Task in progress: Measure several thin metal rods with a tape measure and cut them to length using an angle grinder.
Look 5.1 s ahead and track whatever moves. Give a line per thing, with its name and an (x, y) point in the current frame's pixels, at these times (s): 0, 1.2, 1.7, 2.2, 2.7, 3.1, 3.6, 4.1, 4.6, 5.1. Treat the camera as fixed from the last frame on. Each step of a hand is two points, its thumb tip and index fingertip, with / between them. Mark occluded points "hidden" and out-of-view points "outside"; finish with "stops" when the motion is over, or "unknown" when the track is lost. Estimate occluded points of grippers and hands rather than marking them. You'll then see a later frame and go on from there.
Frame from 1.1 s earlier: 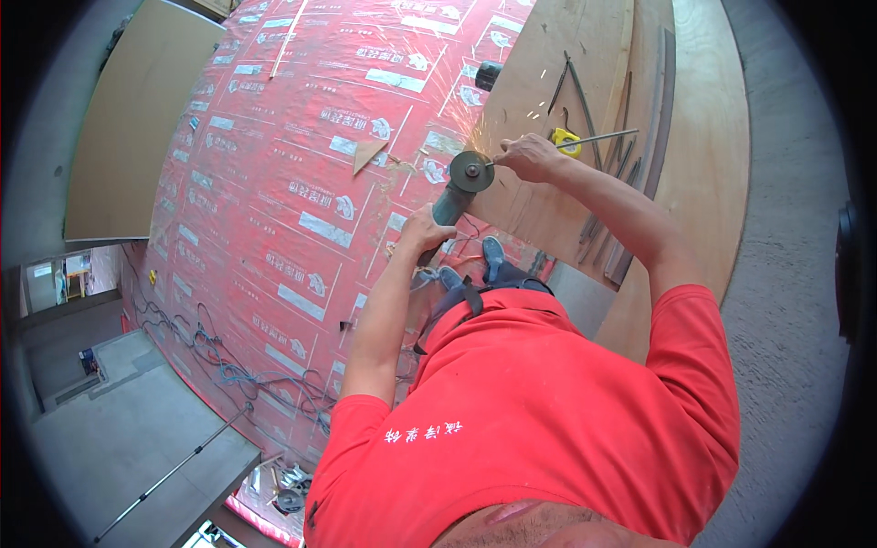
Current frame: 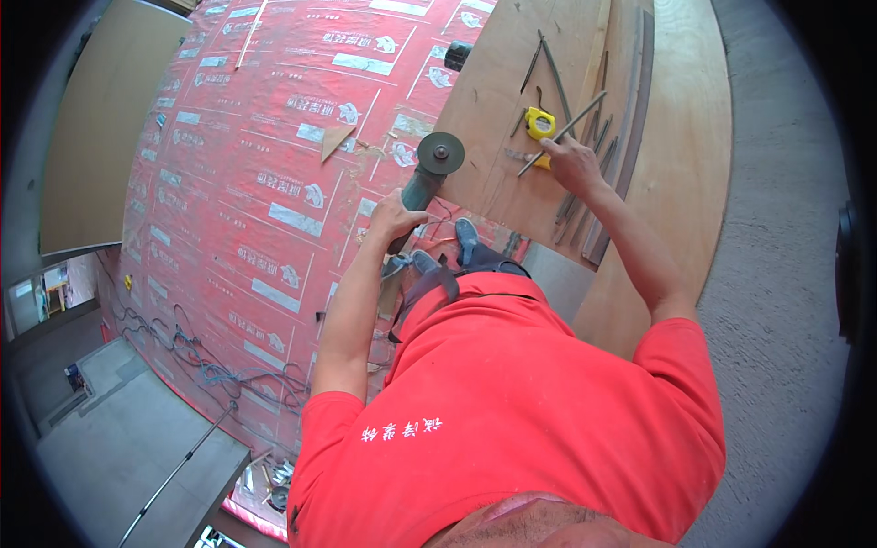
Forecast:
thin metal rod: (562, 133) (541, 137) (541, 127) (535, 119) (535, 134) (601, 101) (610, 97) stops
thin metal rod: hidden hidden hidden hidden hidden (573, 171) (573, 171) (574, 164) (628, 157) (561, 158)
right hand: (558, 152)/(547, 142) (504, 146)/(493, 144) (498, 144)/(488, 142) (493, 140)/(487, 141) (489, 146)/(468, 144) (604, 104)/(608, 89) (617, 75)/(622, 84) (584, 139)/(591, 140) (642, 133)/(640, 133) (511, 150)/(498, 147)

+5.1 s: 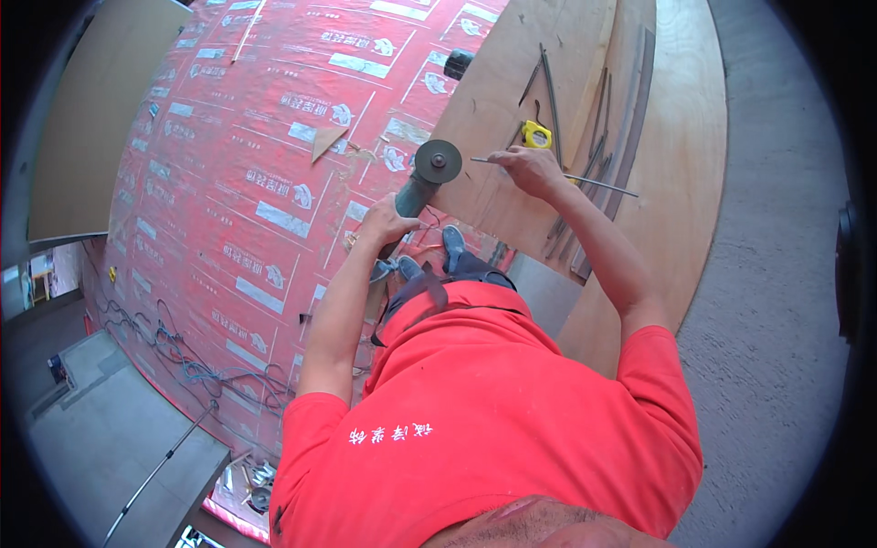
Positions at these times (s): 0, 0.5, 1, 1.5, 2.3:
thin metal rod: (556, 174) (538, 157) (540, 142) (537, 139) (535, 132)
right hand: (507, 163)/(494, 160) (488, 160)/(470, 158) (488, 156)/(476, 155) (484, 157)/(474, 158) (479, 151)/(467, 153)

